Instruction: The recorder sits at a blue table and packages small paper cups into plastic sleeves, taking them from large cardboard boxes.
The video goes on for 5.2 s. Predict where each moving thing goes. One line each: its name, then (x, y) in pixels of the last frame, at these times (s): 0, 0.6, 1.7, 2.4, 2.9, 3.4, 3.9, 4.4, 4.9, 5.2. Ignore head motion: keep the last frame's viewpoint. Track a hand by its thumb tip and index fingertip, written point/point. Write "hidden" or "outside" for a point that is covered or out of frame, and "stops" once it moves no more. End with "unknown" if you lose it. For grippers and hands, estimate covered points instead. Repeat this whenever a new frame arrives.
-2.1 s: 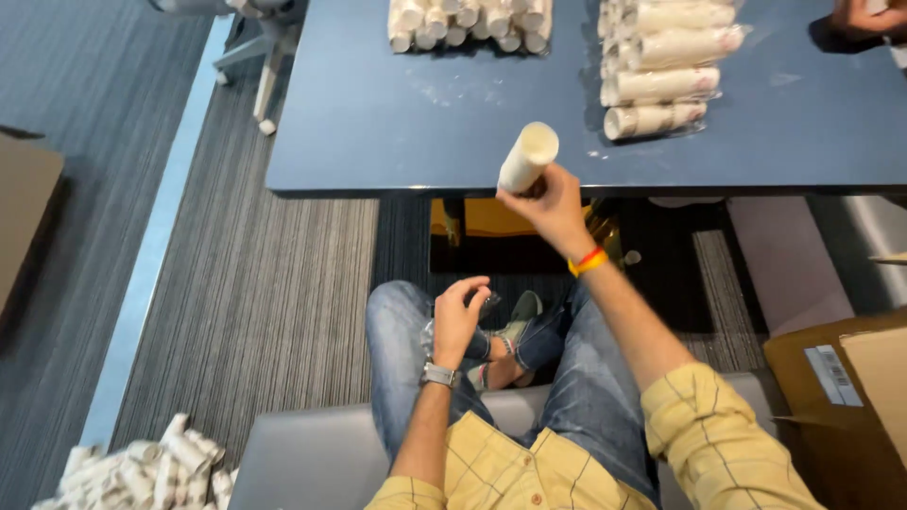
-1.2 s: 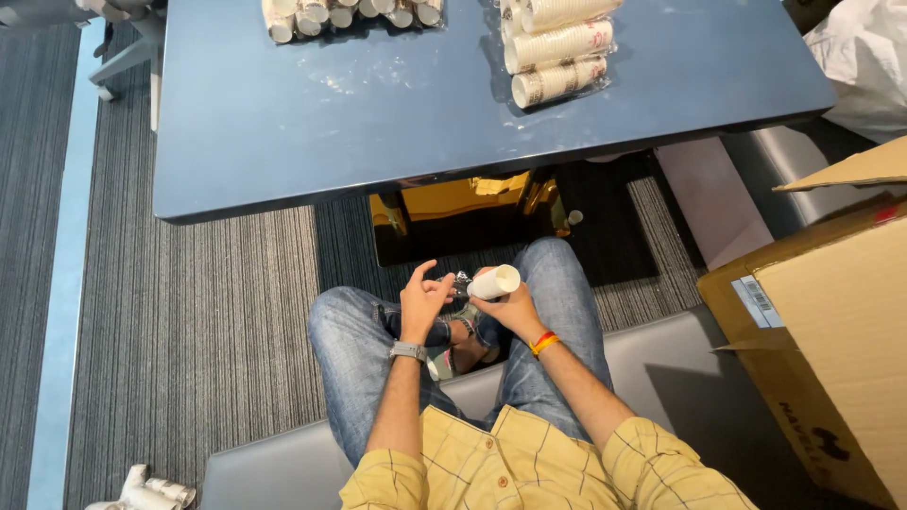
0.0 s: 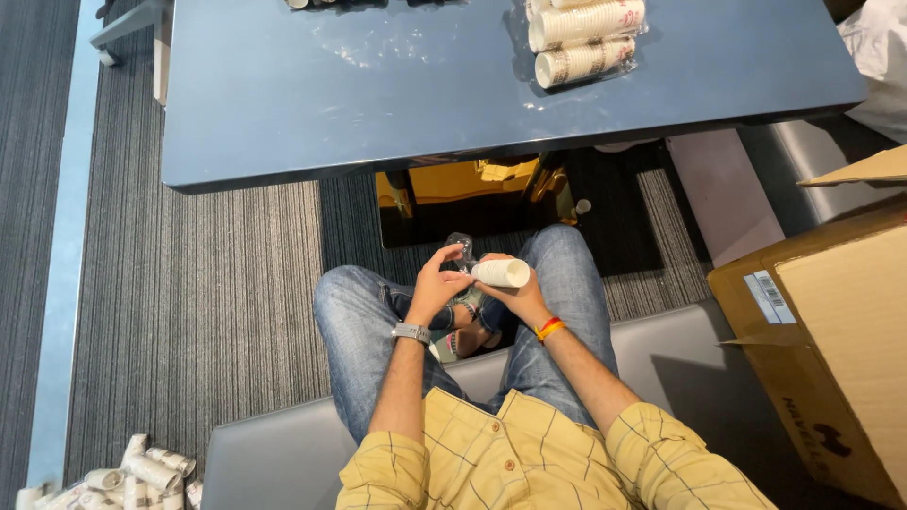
stack of white paper cups: (500, 273) (494, 287) (479, 287) (469, 302) (465, 292) (465, 281) (469, 280) (466, 280) (469, 271) (464, 270)
clear plastic sleeve: (461, 255) (466, 241) (451, 245) (443, 247) (427, 259) (423, 241) (429, 231) (438, 235) (451, 230) (426, 244)
left hand: (469, 279)/(461, 246) (454, 261)/(454, 261) (452, 264)/(462, 266) (448, 258)/(461, 267) (442, 263)/(452, 267) (448, 257)/(465, 259) (451, 261)/(476, 267) (457, 262)/(474, 270) (473, 274)/(489, 277) (473, 276)/(484, 288)
right hand: (476, 286)/(482, 264) (485, 281)/(480, 263) (466, 308)/(465, 263) (468, 314)/(457, 270) (467, 328)/(463, 264) (476, 300)/(472, 256) (476, 306)/(478, 248) (482, 294)/(473, 259) (483, 292)/(476, 251) (489, 278)/(477, 263)

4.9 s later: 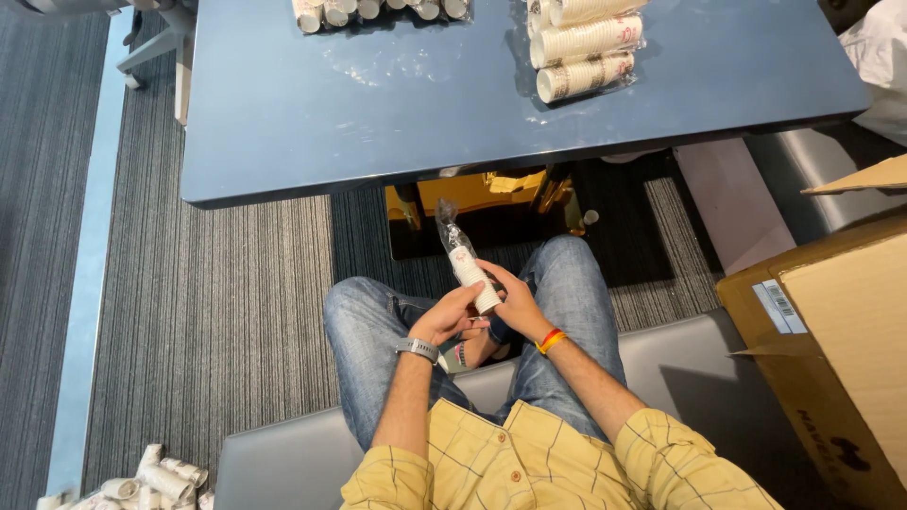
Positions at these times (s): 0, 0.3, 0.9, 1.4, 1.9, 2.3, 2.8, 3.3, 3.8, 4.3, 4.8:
stack of white paper cups: (473, 279) (469, 278) (469, 280) (477, 278) (468, 278) (472, 273) (469, 272) (467, 275) (445, 278) (457, 276) (456, 277)
clear plastic sleeve: (455, 238) (431, 252) (433, 249) (456, 241) (445, 252) (452, 251) (452, 254) (457, 258) (437, 263) (452, 266) (452, 264)
left hand: (478, 282)/(493, 285) (478, 283)/(489, 296) (461, 270)/(471, 269) (475, 275)/(488, 270) (447, 260)/(467, 260) (457, 263)/(476, 264) (470, 273)/(480, 272) (470, 270)/(475, 268) (456, 263)/(452, 267) (463, 269)/(448, 265) (470, 271)/(468, 275)
right hand: (487, 300)/(480, 258) (493, 285)/(482, 270) (493, 287)/(483, 274) (485, 293)/(476, 263) (492, 288)/(481, 274) (491, 284)/(492, 264) (492, 282)/(492, 271) (489, 290)/(488, 266) (473, 293)/(467, 283) stops

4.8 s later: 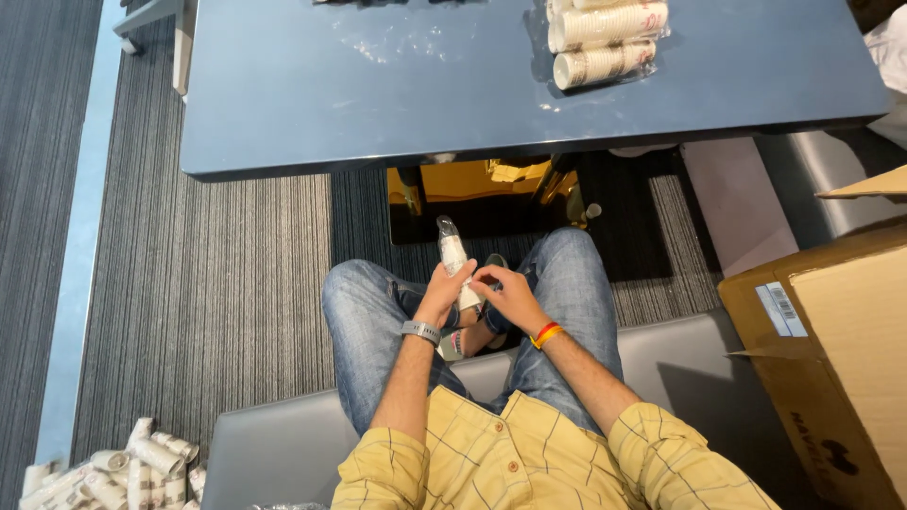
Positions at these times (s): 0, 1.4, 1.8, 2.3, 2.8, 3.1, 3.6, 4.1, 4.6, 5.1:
stack of white paper cups: (458, 269) (474, 264) (468, 273) (454, 287) (463, 284) (465, 285) (472, 287) (483, 245) (478, 282) (484, 274)
clear plastic sleeve: (453, 255) (474, 266) (470, 273) (457, 289) (466, 285) (466, 286) (472, 287) (486, 251) (478, 279) (487, 265)
left hand: (472, 263)/(469, 267) (448, 251)/(460, 262) (458, 270)/(453, 272) (457, 284)/(442, 279) (459, 277)/(459, 275) (455, 277)/(455, 275) (467, 276)/(471, 277) (516, 308)/(514, 299) (465, 264)/(461, 260) (499, 294)/(493, 265)
right hand: (472, 287)/(475, 275) (479, 279)/(477, 272) (474, 288)/(472, 282) (471, 290)/(467, 284) (479, 279)/(478, 273) (482, 279)/(480, 273) (476, 283)/(485, 279) (506, 265)/(505, 264) (486, 278)/(489, 272) (520, 252)/(515, 250)

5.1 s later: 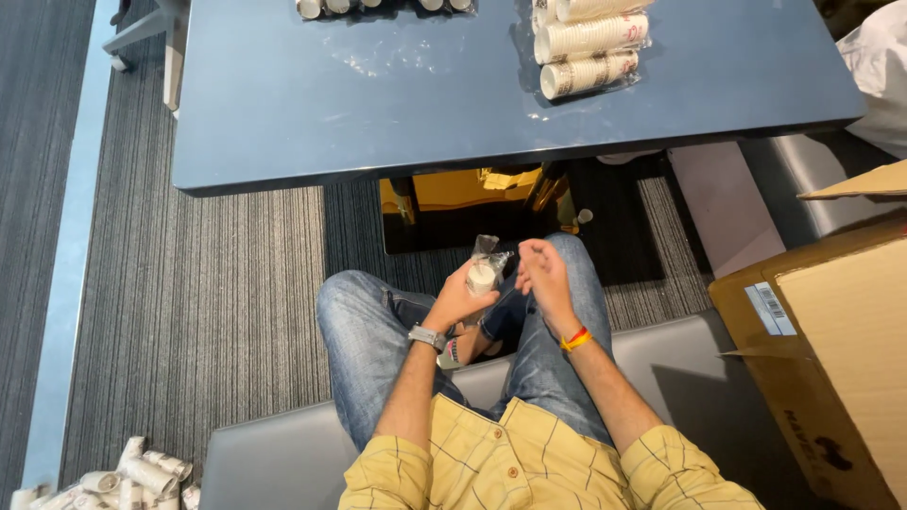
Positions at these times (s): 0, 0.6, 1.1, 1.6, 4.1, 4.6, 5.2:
stack of white paper cups: (482, 278) (482, 281) (482, 271) (482, 287) hidden hidden (515, 401)
clear plastic sleeve: (485, 269) (482, 280) (483, 264) (483, 283) hidden hidden (515, 401)
left hand: (497, 298)/(491, 268) (497, 293)/(501, 272) (477, 269)/(474, 260) (474, 273)/(477, 263) (487, 505)/(499, 491) (489, 507)/(501, 494) (525, 445)/(517, 430)
right hand: (517, 254)/(512, 252) (494, 277)/(492, 268) (493, 267)/(493, 261) (493, 274)/(490, 251) unknown

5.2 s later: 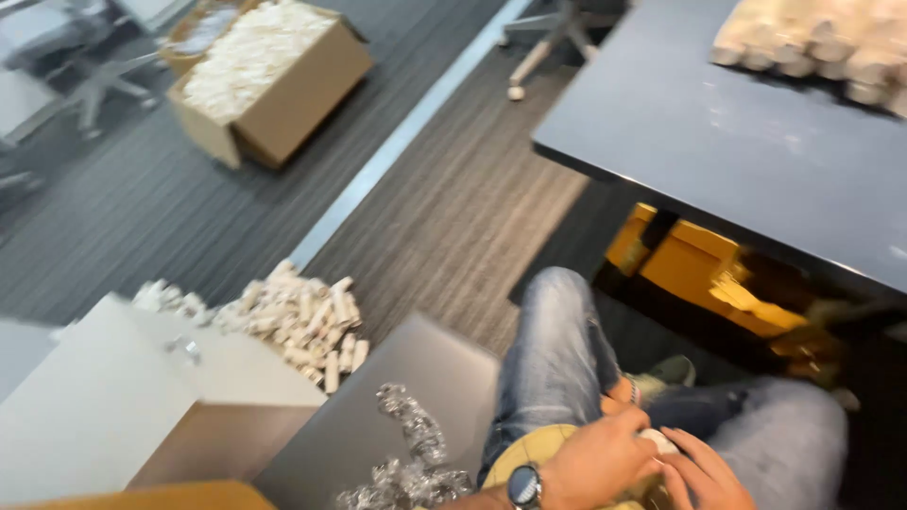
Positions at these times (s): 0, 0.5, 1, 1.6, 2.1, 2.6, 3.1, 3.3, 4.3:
stack of white paper cups: (656, 443) (664, 431) (870, 169) (675, 82) (685, 58) (695, 32) (706, 5) stops
clear plastic sleeve: (656, 443) (664, 431) (870, 169) (673, 80) (684, 56) (695, 31) (706, 5) stops
left hand: (659, 474)/(655, 459) (633, 455)/(638, 382) (603, 389)/(605, 384) (621, 415)/(620, 404) (630, 413)/(626, 409) (636, 415)/(632, 410) (629, 414)/(627, 410) (621, 417)/(622, 409) (588, 360)/(590, 359)
right hand: (671, 465)/(668, 457) (652, 459)/(661, 443) (868, 193)/outside (676, 100)/(706, 52) (626, 51)/(636, 44) unknown

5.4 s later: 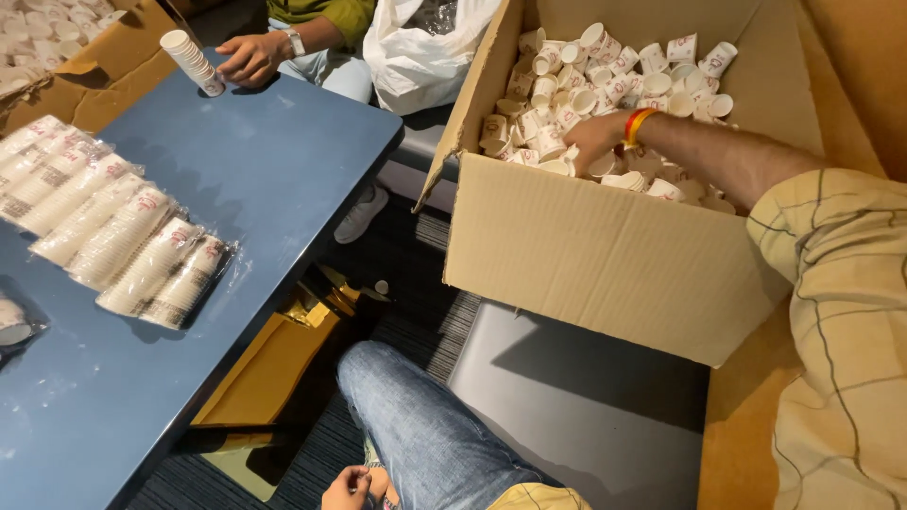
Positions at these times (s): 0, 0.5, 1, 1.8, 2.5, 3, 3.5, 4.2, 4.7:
handful of small paper cups: hidden hidden (620, 66) (342, 444) (324, 416) (304, 444) (302, 437) (297, 449) (293, 448)
left hand: (368, 471)/(364, 465) (370, 469)/(365, 462) (362, 463)/(358, 456) (357, 466)/(351, 420) (324, 447)/(325, 434) (307, 458)/(307, 444) (304, 458)/(306, 445) (304, 447)/(316, 433) (327, 454)/(287, 441)
right hand: (578, 180)/(569, 163) (588, 162)/(580, 165) (595, 68)/(590, 77) (328, 454)/(314, 434) (303, 427)/(302, 406) (303, 443)/(297, 425) (304, 451)/(312, 434) (320, 459)/(310, 449) (314, 457)/(305, 446)

